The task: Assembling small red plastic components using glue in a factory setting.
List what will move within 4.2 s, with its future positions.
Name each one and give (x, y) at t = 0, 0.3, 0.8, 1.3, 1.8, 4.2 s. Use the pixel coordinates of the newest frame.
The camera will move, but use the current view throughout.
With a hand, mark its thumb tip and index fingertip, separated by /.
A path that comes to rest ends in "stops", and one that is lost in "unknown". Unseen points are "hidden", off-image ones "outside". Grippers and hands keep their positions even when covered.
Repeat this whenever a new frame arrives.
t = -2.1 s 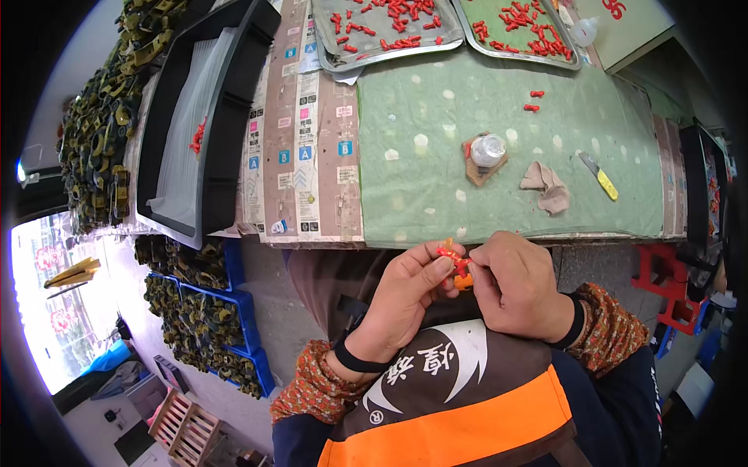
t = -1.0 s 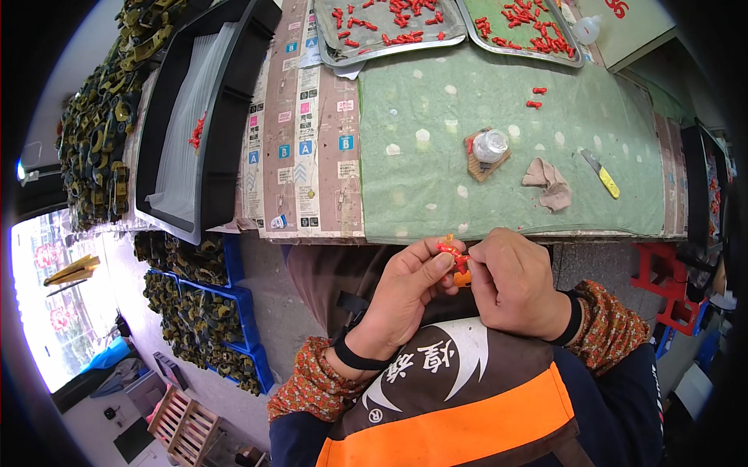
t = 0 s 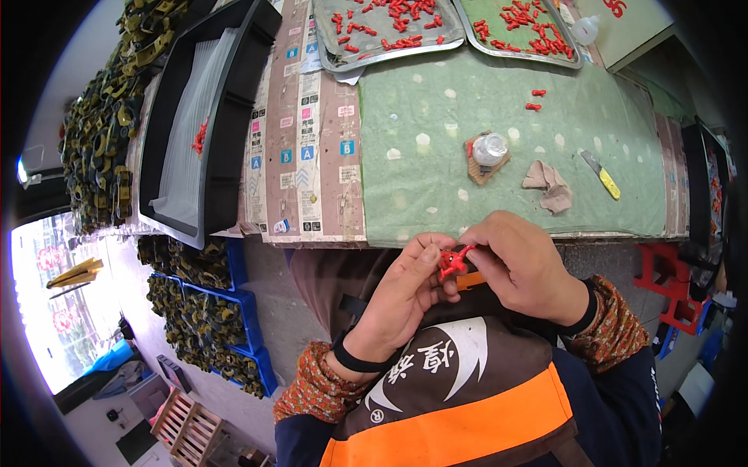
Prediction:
red toy figurine: (452, 262) (451, 253) (449, 254) (453, 264) (454, 273) (456, 276)
left hand: (432, 251)/(447, 244) (454, 273)/(455, 246) (444, 262)/(451, 254) (440, 265)/(453, 265) (447, 275)/(451, 275) (451, 278)/(451, 281)
right hand: (479, 254)/(475, 241) (481, 248)/(482, 240) (476, 256)/(478, 245) (477, 264)/(478, 252) (478, 273)/(479, 266) (478, 274)/(483, 267)

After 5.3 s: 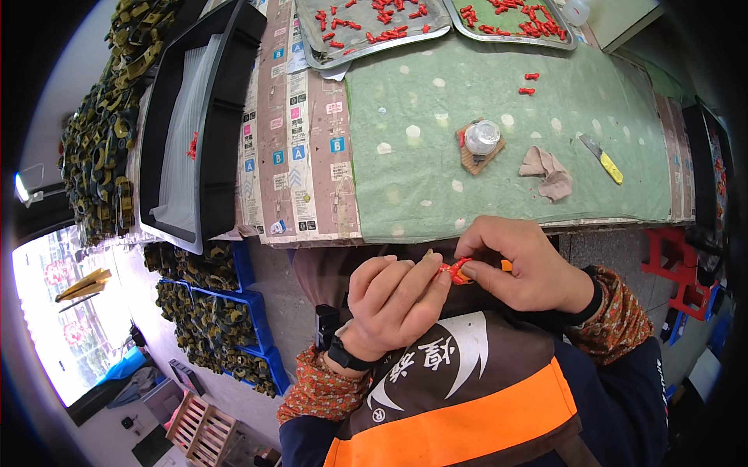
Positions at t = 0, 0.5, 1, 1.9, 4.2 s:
red toy figurine: (456, 272) (458, 274) (435, 246) (192, 172) hidden
left hand: (439, 277)/(443, 279) (442, 284)/(445, 279) (409, 257)/(408, 248) (198, 188)/(191, 174) (197, 304)/(193, 295)
right hand: (467, 272)/(469, 258) (470, 271)/(475, 264) (470, 251)/(464, 235) (633, 114)/(635, 107) (649, 33)/(652, 34)

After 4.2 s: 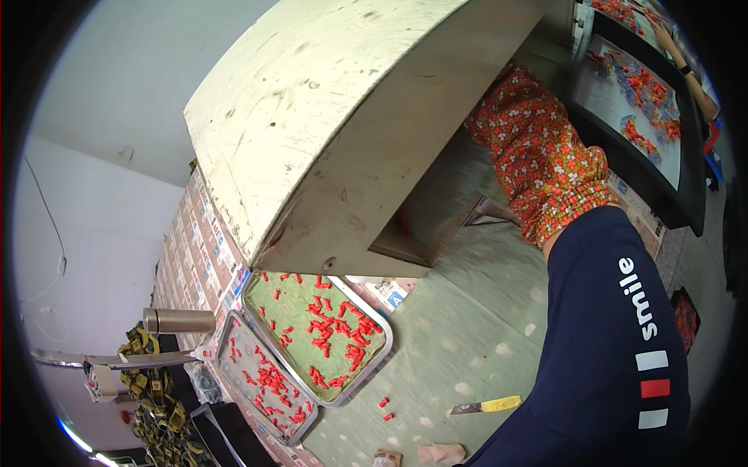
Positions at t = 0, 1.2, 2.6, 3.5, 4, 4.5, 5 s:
right hand: (458, 45)/(461, 39) (438, 53)/(445, 52) (419, 415)/(411, 396) (527, 362)/(523, 346) (543, 358)/(531, 339) (552, 356)/(557, 344) (559, 339)/(548, 334)

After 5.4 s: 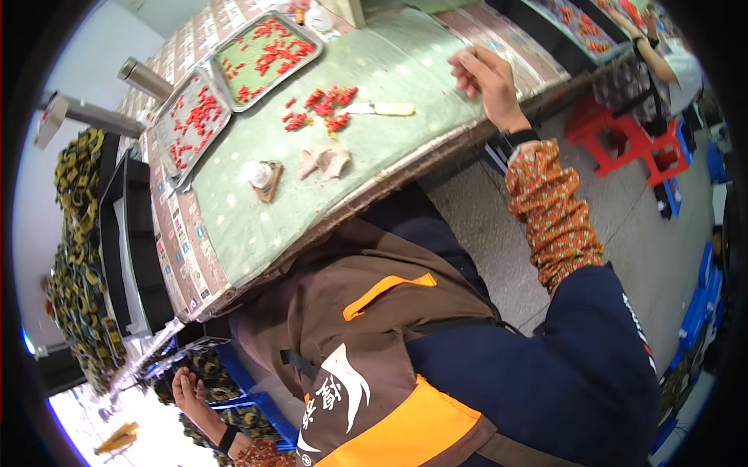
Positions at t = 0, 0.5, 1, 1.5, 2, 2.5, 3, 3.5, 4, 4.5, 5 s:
red toy figurine: (296, 120) (296, 120) (296, 120) (296, 120) (296, 120) (303, 117) (245, 241) (243, 249) (256, 234) (236, 234) (252, 249)
left hand: (182, 377)/(181, 370) (213, 381)/(212, 374) (205, 358)/(207, 350) (235, 326)/(229, 318) (219, 328)/(218, 321) (247, 284)/(245, 275) (254, 249)/(242, 235) (239, 253)/(236, 246) (257, 244)/(256, 234) (236, 238)/(241, 230) (250, 255)/(260, 246)
right hand: (465, 56)/(453, 64) (471, 62)/(462, 69) (449, 77)/(447, 81) (339, 64)/(338, 62) (305, 113)/(299, 110) (310, 118)/(298, 109) (257, 242)/(227, 225) (270, 72)/(274, 71) (303, 64)/(304, 62) (228, 170)/(214, 169) (245, 251)/(229, 253)

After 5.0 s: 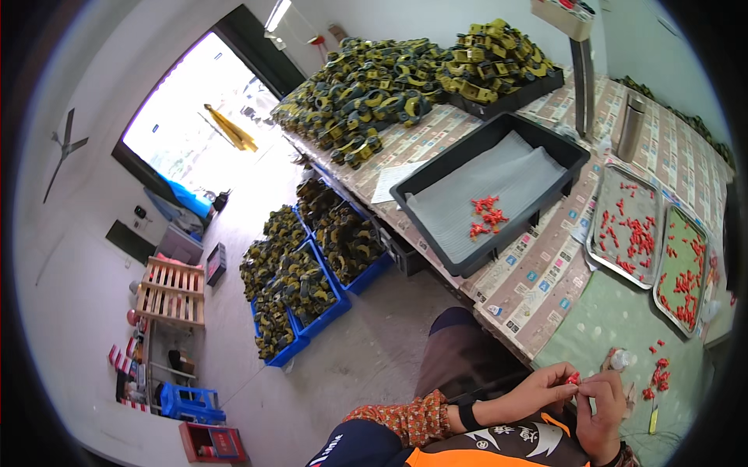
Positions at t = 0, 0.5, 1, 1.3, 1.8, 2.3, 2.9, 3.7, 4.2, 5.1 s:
red toy figurine: (574, 379) (567, 390) (574, 377) (574, 377) (576, 381) (580, 378) (572, 380) (568, 390) (567, 394) (561, 403)
small red plastic limb: hidden hidden (633, 366) (626, 362) (625, 361) (628, 375) (592, 385) (578, 393) (570, 398) hidden
left hand: (574, 387)/(576, 385) (563, 399)/(567, 390) (571, 382)/(580, 377) (570, 382)/(579, 373) (569, 387)/(576, 376) (574, 382)/(579, 375) (567, 385)/(572, 374) (562, 399)/(568, 383) (556, 397)/(572, 388) (551, 400)/(563, 397)
right hand: (583, 394)/(586, 390) (574, 404)/(582, 396) (636, 373)/(639, 369) (631, 368)/(635, 363) (631, 366)/(634, 361) (635, 374)/(632, 373) (597, 387)/(600, 385) (579, 396)/(583, 397) (572, 402)/(577, 403) (565, 406)/(570, 406)

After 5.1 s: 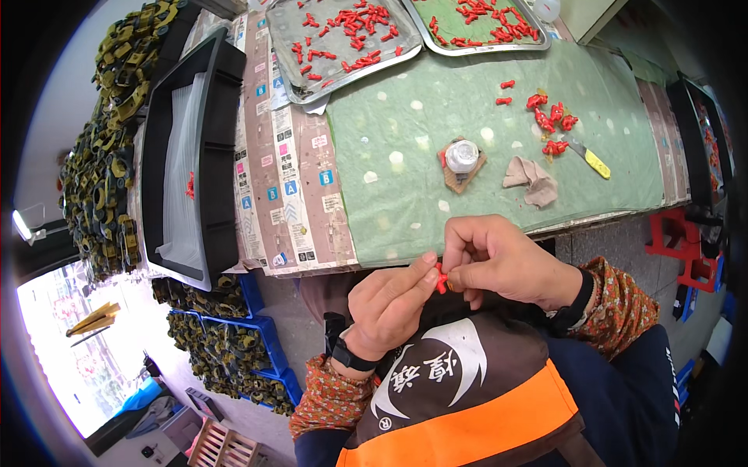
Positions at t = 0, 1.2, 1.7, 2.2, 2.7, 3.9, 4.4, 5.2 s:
red toy figurine: (439, 279) (440, 284) (444, 286) (447, 288) (449, 288) (452, 290) (432, 267) (436, 274)
left hand: (428, 279)/(433, 272) (430, 284)/(433, 280) (428, 292)/(432, 285) (432, 295)/(436, 286) unknown
right hand: (447, 279)/(454, 272) (451, 280)/(454, 275) (455, 282)/(460, 278) (457, 283)/(461, 280) (456, 284)/(462, 279) (459, 283)/(463, 281) (459, 269)/(457, 255) (453, 272)/(455, 266)

